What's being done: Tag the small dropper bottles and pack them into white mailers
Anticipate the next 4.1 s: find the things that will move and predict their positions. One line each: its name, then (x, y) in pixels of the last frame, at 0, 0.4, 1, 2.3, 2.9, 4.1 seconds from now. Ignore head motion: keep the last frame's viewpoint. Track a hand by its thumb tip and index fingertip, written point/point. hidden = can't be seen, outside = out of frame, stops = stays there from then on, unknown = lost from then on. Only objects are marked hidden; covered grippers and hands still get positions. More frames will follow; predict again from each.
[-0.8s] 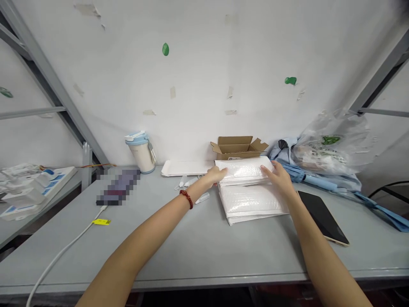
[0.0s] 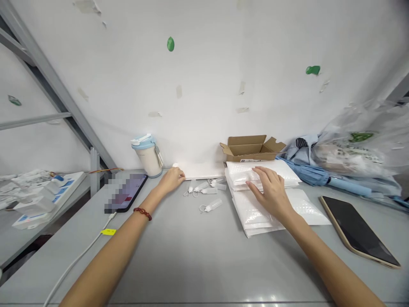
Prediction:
white bubble mailer: (200, 171) (197, 170) (203, 170) (248, 206) (261, 202) (257, 206)
left hand: (184, 177)/(186, 180) (178, 177)/(181, 176) (178, 178)/(180, 176) (219, 218)/(210, 228) (208, 213)/(211, 216) (211, 210)/(222, 209)
right hand: (250, 182)/(251, 171) (246, 186)/(245, 173) (240, 192)/(244, 171) (235, 227)/(219, 197) (238, 203)/(237, 182) (235, 212)/(226, 196)

